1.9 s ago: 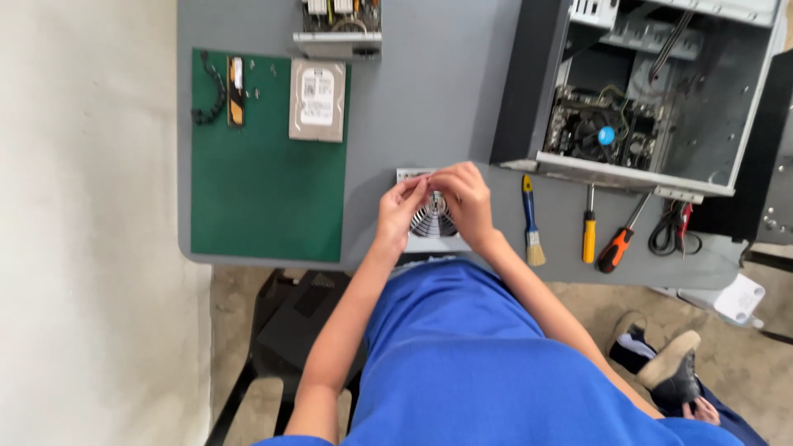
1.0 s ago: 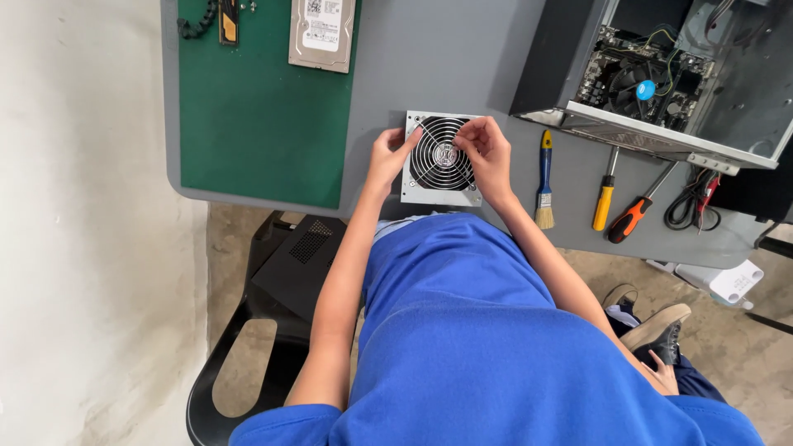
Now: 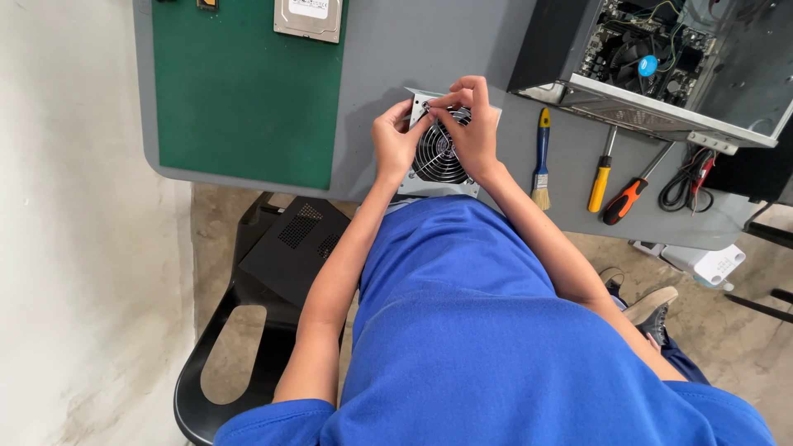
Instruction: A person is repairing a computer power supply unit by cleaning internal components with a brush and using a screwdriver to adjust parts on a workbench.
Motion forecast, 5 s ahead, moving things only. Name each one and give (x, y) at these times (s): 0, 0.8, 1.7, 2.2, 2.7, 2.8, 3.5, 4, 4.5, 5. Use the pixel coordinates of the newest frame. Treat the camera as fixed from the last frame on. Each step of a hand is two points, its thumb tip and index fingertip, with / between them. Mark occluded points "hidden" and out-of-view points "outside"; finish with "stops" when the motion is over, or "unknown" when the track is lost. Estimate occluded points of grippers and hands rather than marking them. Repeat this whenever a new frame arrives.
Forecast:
grey power supply cover with fan grille: (442, 145) (447, 141) (467, 141) (465, 142) (463, 141) (462, 143) (467, 137) (469, 140) (474, 147) (473, 149)
yellow-handled screwdriver: (601, 177) (601, 177) (601, 177) (596, 166) (521, 140) (522, 137) (529, 134) (530, 151) (537, 149) (534, 160)
left hand: (435, 111)/(429, 99) (459, 127)/(447, 106) (464, 125)/(446, 95) (461, 114)/(440, 98) (462, 117)/(448, 96) (462, 117)/(448, 96) (471, 121)/(457, 96) (478, 125)/(466, 99) (484, 132)/(475, 105) (485, 133)/(475, 108)
right hand: (433, 108)/(454, 94) (471, 112)/(473, 124) (497, 119)/(497, 128) (589, 181)/(596, 182) (529, 156)/(530, 134) (529, 153)/(530, 129) (540, 144)/(537, 130) (534, 165)/(533, 160) (539, 162)/(546, 150) (527, 173)/(535, 165)

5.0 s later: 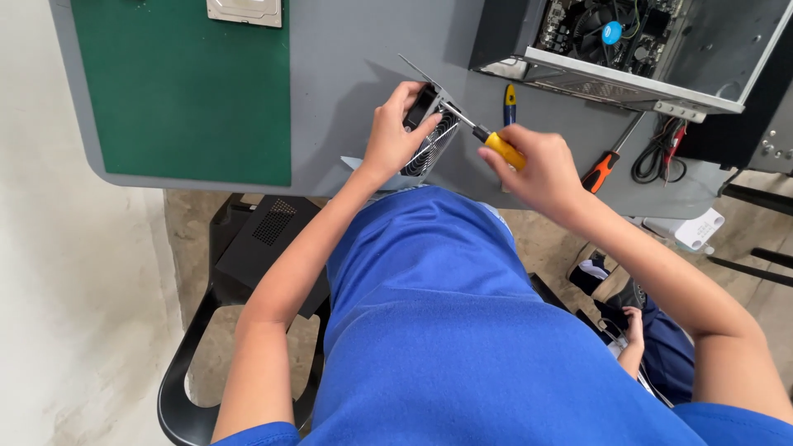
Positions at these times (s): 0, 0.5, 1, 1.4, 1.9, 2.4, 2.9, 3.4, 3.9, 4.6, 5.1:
grey power supply cover with fan grille: (424, 134) (426, 136) (422, 134) (400, 115) (403, 129) (398, 137) (345, 159) (346, 152) (307, 132) outside outside
yellow-handled screwdriver: (492, 141) (490, 146) (472, 150) (552, 166) (544, 158) (574, 163) stops
open power supply base with circuit board and wires: hidden hidden hidden hidden hidden outside outside outside (408, 10) (422, 103) (429, 99)
left hand: (440, 115)/(428, 88) (442, 119)/(435, 95) (434, 110)/(430, 85) (383, 68)/(386, 63) (372, 104)/(365, 104) (357, 127)/(364, 136) (290, 172)/(315, 180) (301, 162)/(318, 168) (262, 149)/(281, 149) outside outside
right hand: (486, 155)/(495, 146) (485, 150)/(493, 172) (478, 141)/(475, 156) (550, 160)/(534, 158) (535, 180)/(555, 157) (475, 87)/(458, 77) outside outside (432, 94)/(421, 73) (428, 164)/(429, 155) (445, 162)/(448, 159)

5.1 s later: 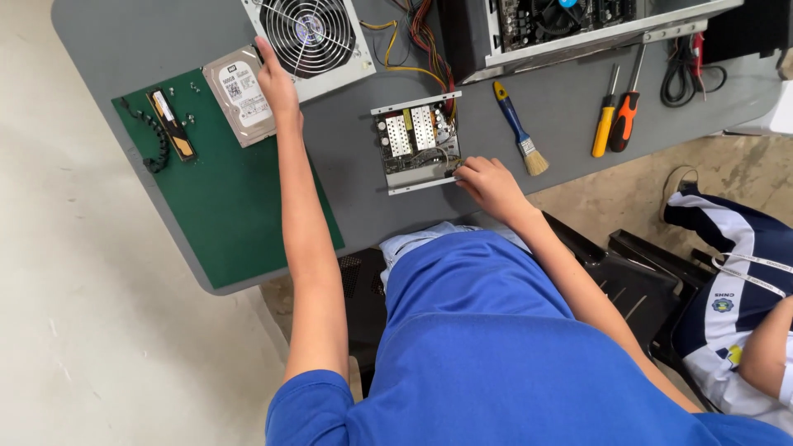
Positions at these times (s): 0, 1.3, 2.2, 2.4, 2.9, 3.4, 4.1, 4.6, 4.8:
grey power supply cover with fan grille: (310, 37) (320, 78) hidden hidden hidden hidden hidden hidden hidden
open power supply base with circuit board and wires: (419, 142) (423, 154) stops
blue and yellow paintbrush: (519, 129) (547, 134) (428, 171) (431, 166) (482, 158) (454, 141) (476, 141) (454, 164) (428, 177)
left hand: (259, 40)/(273, 80) (415, 194)/(385, 177) (416, 195)/(421, 198) stops
right hand: (459, 181)/(461, 178) (537, 137)/(545, 130) (422, 185)/(426, 180) (434, 180)/(439, 179) (473, 155)/(471, 156) (449, 144)/(454, 145) (462, 137)/(470, 147) (443, 169)/(446, 169) (420, 188)/(443, 183)

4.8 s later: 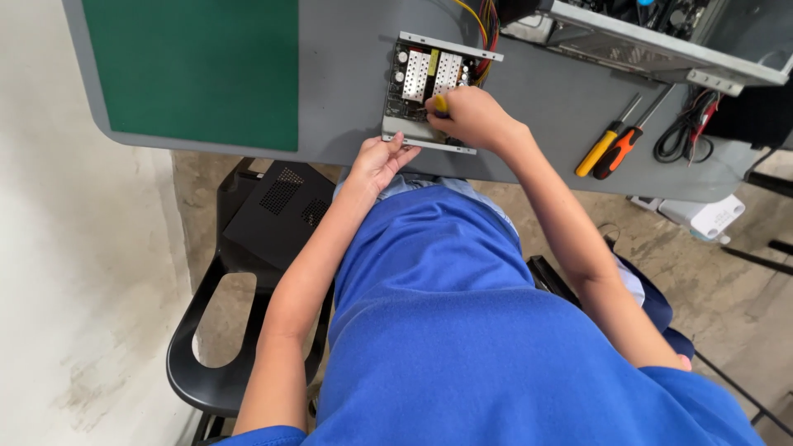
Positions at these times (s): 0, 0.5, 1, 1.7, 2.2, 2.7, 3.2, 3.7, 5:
blue and yellow paintbrush: (440, 108) (528, 93) (512, 124) (506, 90) (504, 89) (453, 92) (419, 91) (367, 103) (498, 118)
right hand: (425, 116)/(451, 122) (528, 78)/(514, 84) (502, 117)/(508, 122) (496, 74)/(494, 87) (491, 73)/(497, 90) (449, 82)/(459, 103) (409, 93)/(413, 106) (370, 98)/(368, 97) (479, 107)/(489, 123)

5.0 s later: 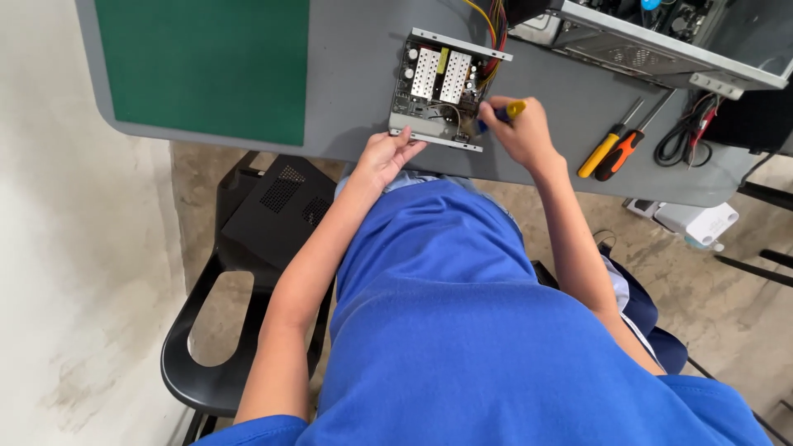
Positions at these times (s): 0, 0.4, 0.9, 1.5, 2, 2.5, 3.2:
blue and yellow paintbrush: (498, 116) (493, 118) (447, 125) (416, 112) (411, 104) (497, 125) (501, 101)
right hand: (479, 106)/(489, 122) (472, 115)/(477, 116) (434, 131)/(436, 129) (404, 118)/(399, 106) (398, 117)/(415, 123) (489, 114)/(485, 124) (497, 86)/(493, 103)

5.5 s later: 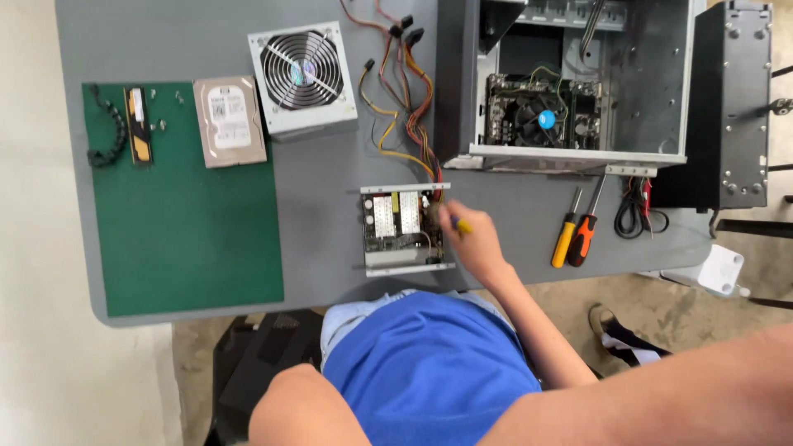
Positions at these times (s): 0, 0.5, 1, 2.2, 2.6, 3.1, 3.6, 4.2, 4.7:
blue and yellow paintbrush: (454, 221) (447, 234) (439, 232) (442, 244) (442, 234) (444, 232) (447, 238) (444, 241) (447, 234)
right hand: (443, 212)/(447, 222) (434, 227)/(440, 236) (437, 239)/(436, 238) (425, 236)/(423, 243) (434, 222)/(442, 230) (433, 230)/(438, 234) (435, 235)/(441, 242) (431, 235)/(434, 238) (438, 229)/(439, 230)

